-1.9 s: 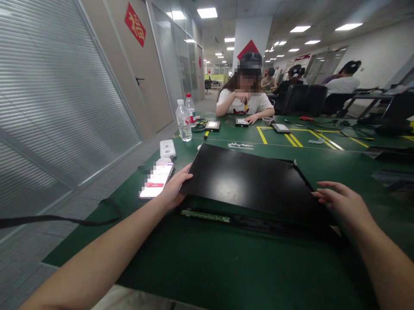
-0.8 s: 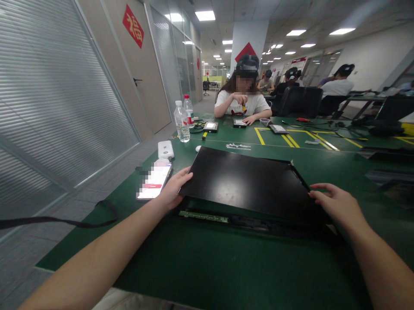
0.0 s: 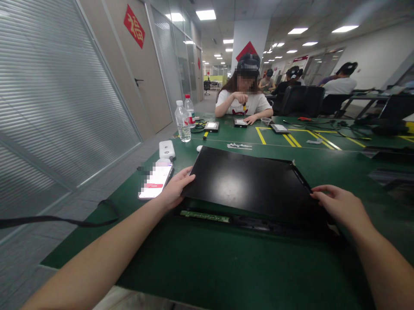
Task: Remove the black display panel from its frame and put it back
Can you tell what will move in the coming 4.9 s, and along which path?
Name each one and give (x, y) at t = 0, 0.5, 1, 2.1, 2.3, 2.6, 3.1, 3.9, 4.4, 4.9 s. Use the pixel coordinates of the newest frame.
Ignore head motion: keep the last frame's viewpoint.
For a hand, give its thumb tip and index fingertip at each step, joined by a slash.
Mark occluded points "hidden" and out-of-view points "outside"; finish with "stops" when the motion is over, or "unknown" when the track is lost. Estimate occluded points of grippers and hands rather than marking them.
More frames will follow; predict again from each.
left hand: (199, 177)/(201, 166) (199, 177)/(200, 168) (199, 182)/(200, 174) (198, 187)/(198, 181) (197, 187)/(198, 181) (197, 187)/(198, 181) (196, 186)/(195, 175) (192, 174)/(194, 166) (195, 177)/(192, 166) (196, 176)/(198, 166)

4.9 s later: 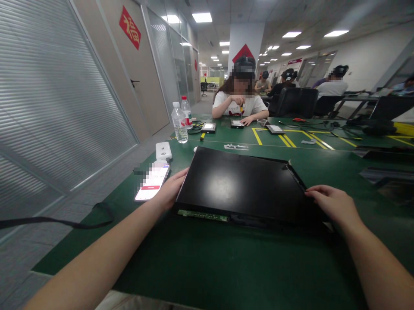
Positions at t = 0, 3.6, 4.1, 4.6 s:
black display panel: (245, 183) hidden (336, 177) (332, 176)
left hand: (194, 177)/(195, 167) (196, 191)/(199, 182) stops

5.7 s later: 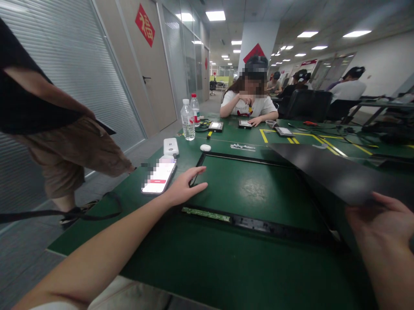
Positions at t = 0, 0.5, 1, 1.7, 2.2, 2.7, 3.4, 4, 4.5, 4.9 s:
black display panel: (333, 172) (290, 174) (269, 178) (243, 174) (248, 179) (249, 181) (250, 182) stops
left hand: (207, 183)/(207, 169) (183, 157)/(198, 161) (185, 161)/(197, 159) (182, 164)/(189, 150) (194, 172)/(200, 159) (196, 175)/(203, 161) (198, 176)/(204, 163) (197, 176)/(202, 162) (198, 176)/(202, 164) (198, 172)/(201, 162)
right hand: (368, 195)/(380, 193) (365, 194)/(374, 192) (341, 193)/(341, 187) (311, 195)/(312, 186) (315, 194)/(316, 187) unknown

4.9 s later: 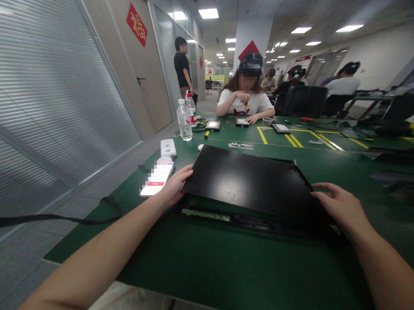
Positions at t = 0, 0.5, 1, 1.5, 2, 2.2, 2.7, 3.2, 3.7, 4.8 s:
left hand: (196, 172)/(199, 162) (196, 173)/(198, 165) (195, 174)/(200, 163) (195, 180)/(198, 171) (194, 184)/(200, 177) (194, 184)/(199, 176) (196, 173)/(199, 164) (195, 176)/(200, 164) (195, 177)/(201, 164) (200, 185)/(197, 175)

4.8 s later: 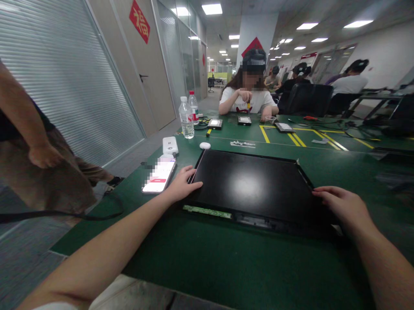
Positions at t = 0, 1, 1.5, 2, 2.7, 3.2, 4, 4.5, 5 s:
left hand: (202, 183)/(199, 173) (203, 186)/(199, 175) (203, 186)/(200, 176) (200, 183)/(200, 175) (194, 180)/(196, 175) (193, 175)/(200, 171) (198, 172)/(192, 163) (199, 171)/(201, 164) (199, 166)/(203, 160)

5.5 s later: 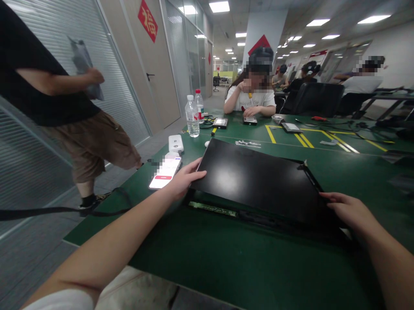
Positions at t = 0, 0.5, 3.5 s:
black display panel: (259, 177) (260, 171) (349, 177)
left hand: (208, 173)/(210, 158) (210, 173)/(211, 153) (215, 197)/(219, 187)
right hand: (327, 206)/(317, 196) (324, 195)/(322, 192) (363, 207)/(376, 202)

